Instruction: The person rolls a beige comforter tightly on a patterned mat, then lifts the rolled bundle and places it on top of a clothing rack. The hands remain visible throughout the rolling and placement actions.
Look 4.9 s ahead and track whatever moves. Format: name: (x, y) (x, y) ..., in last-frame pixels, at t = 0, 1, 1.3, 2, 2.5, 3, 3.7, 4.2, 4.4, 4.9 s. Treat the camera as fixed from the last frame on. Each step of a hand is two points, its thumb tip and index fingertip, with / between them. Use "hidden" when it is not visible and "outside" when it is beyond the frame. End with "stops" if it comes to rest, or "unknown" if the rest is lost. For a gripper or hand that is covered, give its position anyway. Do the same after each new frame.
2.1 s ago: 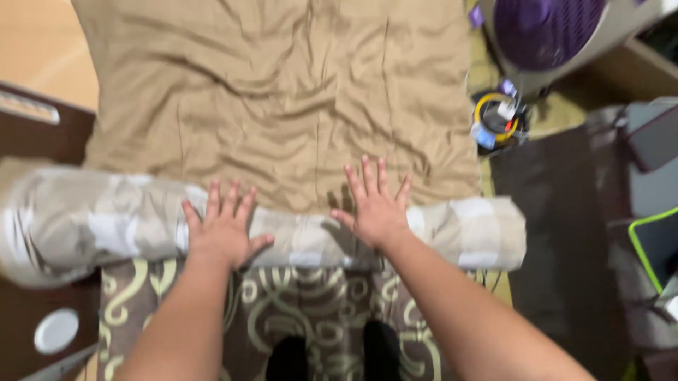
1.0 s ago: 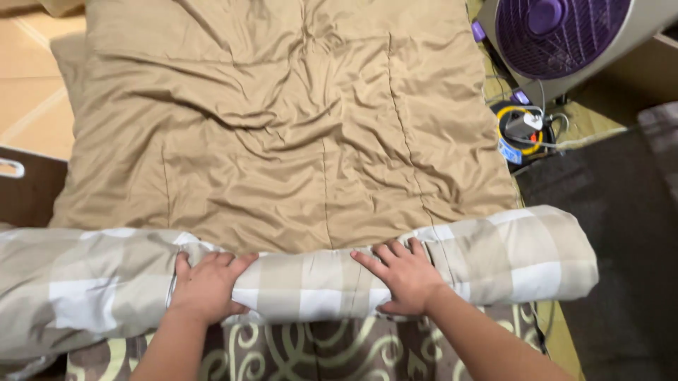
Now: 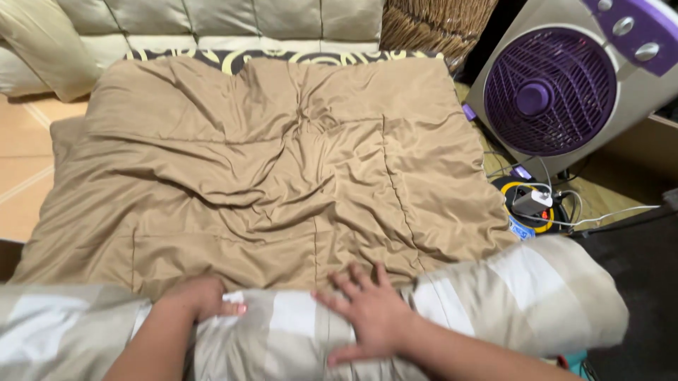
beige checkered comforter: (302, 249) (283, 259) (289, 252) (295, 241) (273, 257) (268, 274) (280, 278) (284, 268) (279, 270) (274, 276)
left hand: (244, 313)/(221, 300) outside/(268, 294) (266, 331)/(262, 285) (255, 336)/(254, 286) (205, 364)/(232, 315) outside/(231, 349) (120, 378)/(99, 320) (134, 337)/(90, 340) (142, 327)/(104, 323) outside/(236, 321)
right hand: (331, 370)/(314, 296) (316, 305)/(311, 280) (317, 299)/(317, 265) (349, 316)/(341, 255) (344, 337)/(342, 314) (355, 380)/(350, 352) (427, 304)/(440, 282) (447, 266)/(454, 265) (312, 321)/(323, 285) (300, 334)/(311, 295)

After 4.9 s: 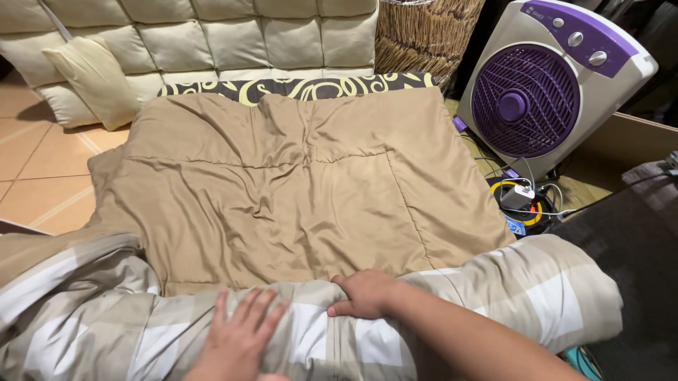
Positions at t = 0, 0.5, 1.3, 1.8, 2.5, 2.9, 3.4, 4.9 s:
beige checkered comforter: (307, 265) (312, 249) (306, 255) (304, 276) (309, 273) (307, 274) (306, 281) (310, 297)
left hand: (288, 360)/(277, 297) (295, 290)/(287, 277) (222, 355)/(220, 272) (219, 353)/(189, 344) (273, 345)/(281, 292) (267, 324)/(290, 278) (270, 332)/(279, 292) (268, 344)/(242, 328)
right hand: (330, 315)/(336, 286) (338, 336)/(336, 273) (342, 277)/(355, 261) (347, 284)/(374, 288) (354, 276)/(379, 280) (350, 301)/(360, 271) (353, 331)/(355, 295) outside/(338, 303)

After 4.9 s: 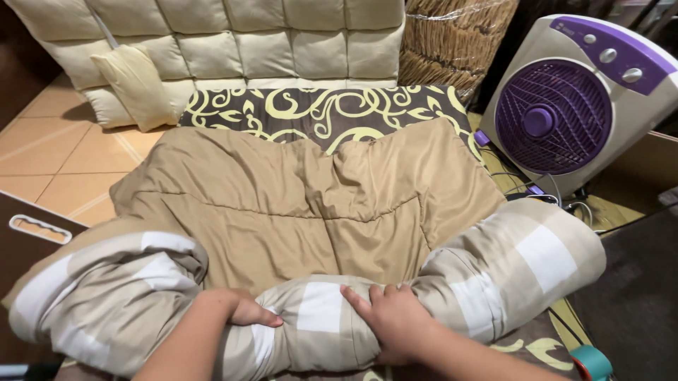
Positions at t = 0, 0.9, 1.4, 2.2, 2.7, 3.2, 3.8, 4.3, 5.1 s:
beige checkered comforter: (318, 280) (320, 291) (315, 294) (331, 280) (321, 264) (319, 257) (326, 291) (337, 289) (339, 306)
left hand: (280, 326)/(252, 314) (166, 308)/(125, 286) (361, 304)/(332, 270) (308, 322)/(329, 275) (301, 304)/(309, 253) (301, 284)/(313, 238) (291, 335)/(311, 293) (320, 322)/(315, 273) (278, 262)/(291, 243)
right hand: (379, 361)/(346, 284) (390, 356)/(364, 281) (372, 333)/(368, 297) (386, 353)/(354, 271) (366, 283)/(361, 254) (361, 285)/(364, 255) (363, 315)/(368, 307) (399, 265)/(391, 242) (439, 228)/(428, 220)

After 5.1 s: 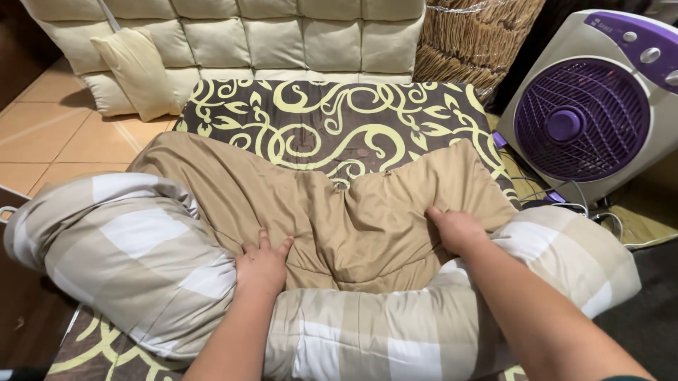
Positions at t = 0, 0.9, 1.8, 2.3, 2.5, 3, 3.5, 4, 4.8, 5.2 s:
beige checkered comforter: (339, 302) (342, 291) (334, 287) (323, 284) (318, 289) (314, 285) (312, 293) (316, 290) (324, 287) (328, 302)
left hand: (276, 258)/(290, 237) (287, 259)/(289, 232) (269, 250)/(268, 232) (195, 255)/(190, 250) (208, 248)/(208, 248) (209, 243)/(209, 245) (197, 267)/(189, 259) (338, 357)/(322, 261) (285, 318)/(298, 275) (282, 342)/(292, 317)
right hand: (442, 222)/(431, 213) (466, 196)/(463, 197) (332, 346)/(294, 282) (326, 339)/(292, 287) (322, 339)/(291, 281) (321, 337)/(295, 275) (321, 340)/(298, 277) (319, 322)/(314, 280) (383, 328)/(354, 273) (381, 333)/(375, 312)

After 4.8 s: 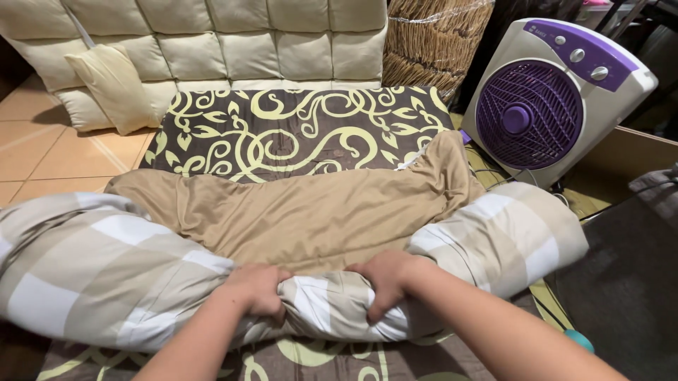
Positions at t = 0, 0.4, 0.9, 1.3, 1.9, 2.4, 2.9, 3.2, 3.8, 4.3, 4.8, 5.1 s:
beige checkered comforter: (318, 286) (322, 301) (316, 289) (317, 284) (320, 275) (320, 269) (346, 319) (352, 330) (358, 341) (355, 346) (348, 340) (347, 334)
left hand: (280, 316)/(292, 276) (277, 341)/(286, 318) (282, 326)/(293, 292) (280, 355)/(310, 288) (291, 293)/(311, 254) (291, 290)/(290, 257) (303, 331)/(311, 309) (310, 352)/(305, 326) (313, 350)/(311, 312) (228, 233)/(131, 234) (199, 229)/(154, 215) (194, 238)/(151, 219)
right hand: (376, 324)/(347, 273) (374, 329)/(368, 311) (361, 316)/(335, 263) (361, 288)/(348, 256) (340, 260)/(354, 243) (350, 277)/(359, 230) (372, 313)/(406, 294) (387, 286)/(413, 297) (326, 330)/(330, 285) (332, 375)/(320, 307) (330, 368)/(308, 310) (293, 366)/(303, 296)

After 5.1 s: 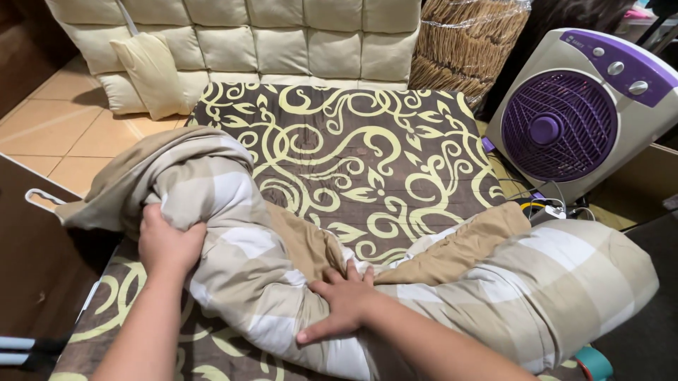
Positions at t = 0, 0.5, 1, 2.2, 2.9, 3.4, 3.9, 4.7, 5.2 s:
beige checkered comforter: (355, 317) (357, 322) (365, 309) (319, 339) (318, 347) (321, 352) (318, 345) (351, 331) (371, 330)
left hand: (203, 225)/(160, 206) (186, 178)/(90, 163) (170, 166)/(155, 170) (73, 232)/(70, 238) (151, 289)/(140, 285) (136, 280)/(120, 270) (134, 319)/(144, 318) (291, 349)/(290, 353) (278, 377)/(273, 378)
right hand: (305, 346)/(311, 282) (298, 371)/(273, 308) (245, 287)/(273, 248) outside/(170, 302) outside/(183, 300) outside/(214, 303) outside/(210, 294) (295, 218)/(299, 189) (292, 274)/(299, 271)

